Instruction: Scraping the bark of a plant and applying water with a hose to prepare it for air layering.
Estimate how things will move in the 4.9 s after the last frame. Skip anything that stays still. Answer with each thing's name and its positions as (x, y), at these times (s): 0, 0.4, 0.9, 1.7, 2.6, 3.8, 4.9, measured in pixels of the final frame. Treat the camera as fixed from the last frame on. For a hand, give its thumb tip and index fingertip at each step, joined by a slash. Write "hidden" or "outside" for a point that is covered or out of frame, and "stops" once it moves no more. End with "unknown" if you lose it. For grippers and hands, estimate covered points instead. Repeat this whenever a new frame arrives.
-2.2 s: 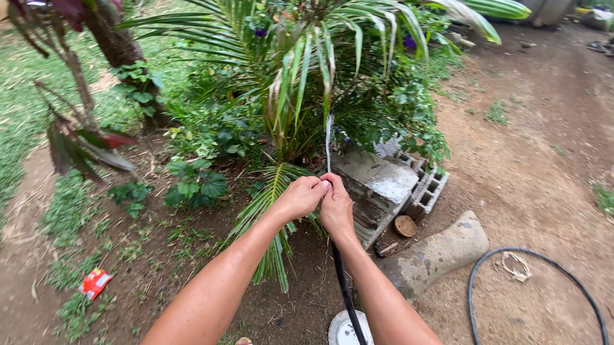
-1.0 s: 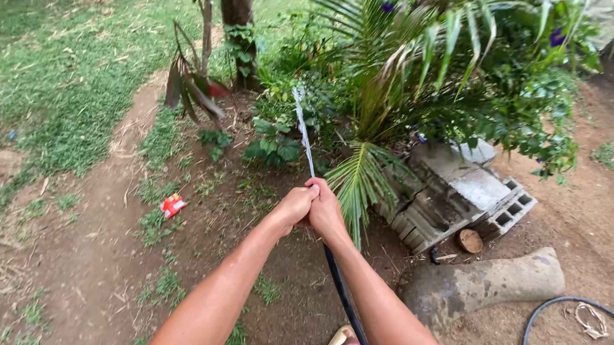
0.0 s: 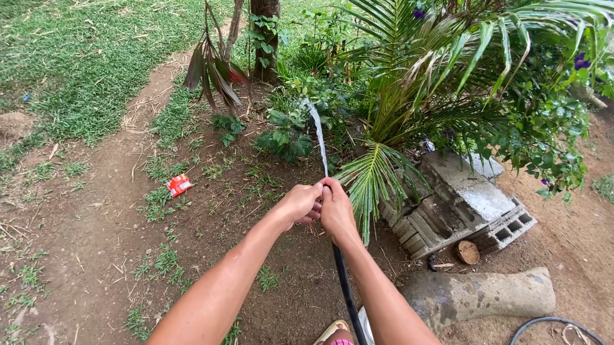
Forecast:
black garden hose: (343, 278) (323, 270) (284, 225) (251, 158) (225, 119) (230, 49) outside
left hand: (318, 184)/(323, 195) (296, 179)/(303, 192) (249, 151)/(256, 161) (227, 102)/(232, 113) (208, 71)/(214, 82) outside/(226, 9) outside
right hand: (327, 187)/(319, 186) (301, 180)/(296, 179) (253, 150)/(249, 150) (230, 100)/(227, 102) (210, 58)/(210, 57) outside outside

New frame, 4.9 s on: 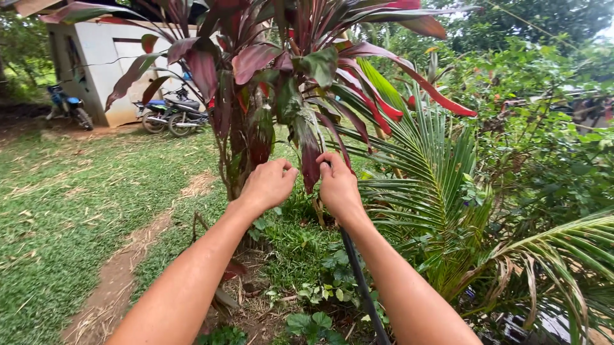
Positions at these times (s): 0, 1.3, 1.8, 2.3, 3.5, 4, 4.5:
black garden hose: (357, 268) (429, 223) (438, 227) (451, 232) (460, 221) (451, 208) (441, 205)
left hand: (294, 170)/(288, 170) (303, 106)/(292, 109) (331, 106)/(317, 109) (340, 110)/(326, 113) (333, 106)/(320, 108) (333, 108)/(320, 109) (321, 105)/(307, 108)
right hand: (323, 164)/(320, 161) (388, 91)/(381, 90) (394, 100)/(388, 100) (406, 105)/(398, 106) (419, 115)/(410, 117) (418, 93)/(412, 91) (404, 89)/(397, 89)

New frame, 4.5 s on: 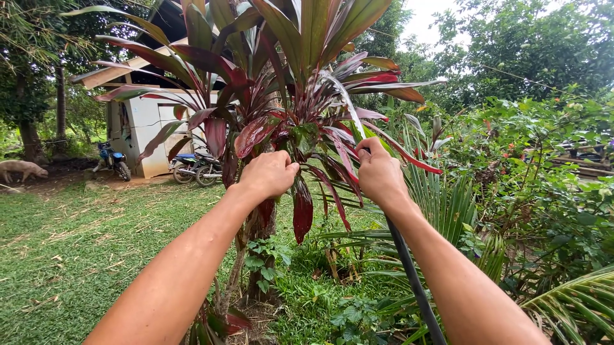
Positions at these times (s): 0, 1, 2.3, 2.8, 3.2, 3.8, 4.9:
black garden hose: (404, 254) (409, 259) (403, 273) (404, 279) (389, 277) (402, 287) (368, 277)
left hand: (296, 164)/(287, 167) (294, 169)/(285, 170) (292, 170)/(284, 172) (291, 173)/(283, 174) (286, 175)/(278, 176) (285, 178)/(277, 180) (278, 181)/(269, 184)
right hand: (361, 151)/(359, 150) (369, 159)/(372, 153) (363, 189)/(366, 189) (361, 192)/(361, 189) (345, 185)/(347, 182) (363, 201)/(365, 197) (323, 190)/(324, 186)

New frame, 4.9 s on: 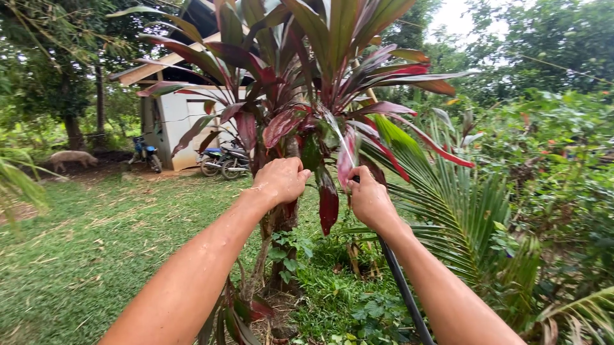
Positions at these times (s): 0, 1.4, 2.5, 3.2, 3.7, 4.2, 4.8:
black garden hose: (395, 268) (388, 244) (392, 260) (407, 276) (382, 281) (349, 255) (349, 253)
left hand: (307, 172)/(298, 175) (310, 165)/(303, 169) (314, 171)/(306, 171) (304, 176)/(293, 163) (294, 188)/(282, 180) (266, 182)/(255, 174) (260, 179)/(249, 173)
right hand: (352, 181)/(352, 177) (360, 164)/(362, 163) (359, 175)/(360, 175) (368, 182)/(369, 182) (340, 192)/(343, 189) (315, 187)/(317, 185) (315, 185)/(315, 185)

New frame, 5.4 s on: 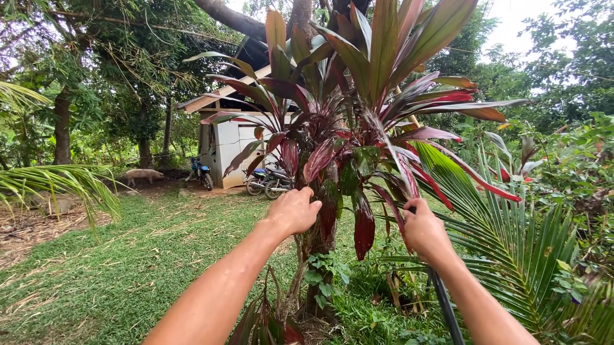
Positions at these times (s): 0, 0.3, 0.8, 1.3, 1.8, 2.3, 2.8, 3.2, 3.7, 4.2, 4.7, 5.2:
black garden hose: (439, 287) (468, 300) (498, 323) (465, 316) (419, 308) (429, 308) (473, 309) (489, 311) (514, 338) outside outside outside
left hand: (318, 202)/(308, 195) (340, 201)/(330, 193) (355, 206)/(346, 200) (354, 207)/(343, 199) (328, 202)/(318, 197) (332, 202)/(320, 195) (347, 204)/(336, 196) (356, 204)/(346, 198) (377, 215)/(366, 208) (411, 234)/(400, 227) (444, 253)/(431, 242) (513, 283)/(497, 263)
right hand: (406, 211)/(407, 209) (434, 220)/(437, 219) (459, 238)/(460, 236) (426, 238)/(429, 235) (379, 232)/(381, 229) (390, 227)/(392, 225) (432, 220)/(434, 217) (447, 223)/(450, 221) (468, 238)/(471, 237) (489, 266)/(491, 264) (524, 288)/(525, 286) (603, 336)/(602, 332)

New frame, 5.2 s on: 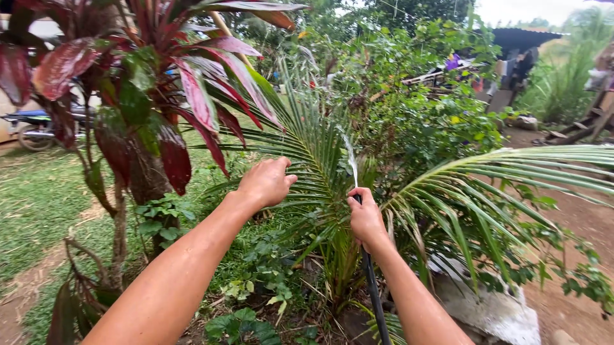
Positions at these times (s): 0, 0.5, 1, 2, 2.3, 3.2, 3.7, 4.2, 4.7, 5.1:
black garden hose: (371, 280) (404, 310) (434, 320) (412, 318) (400, 310) (380, 283) (358, 280) (356, 298) (364, 306) (354, 297)
left hand: (295, 179)/(286, 165) (339, 186)/(330, 173) (377, 197)/(368, 186) (397, 223)/(399, 222) (393, 207)/(400, 213) (373, 158)/(385, 168) (359, 145)/(355, 142) (366, 170)/(361, 162) (374, 187)/(370, 181) (347, 183)/(339, 177)
right hand: (350, 198)/(350, 195) (388, 220)/(386, 218) (418, 219)/(416, 217) (410, 196)/(409, 195) (398, 194)/(395, 193) (381, 213)/(385, 199) (355, 193)/(356, 178) (361, 212)/(361, 199) (370, 231)/(370, 217) (348, 224)/(346, 211)

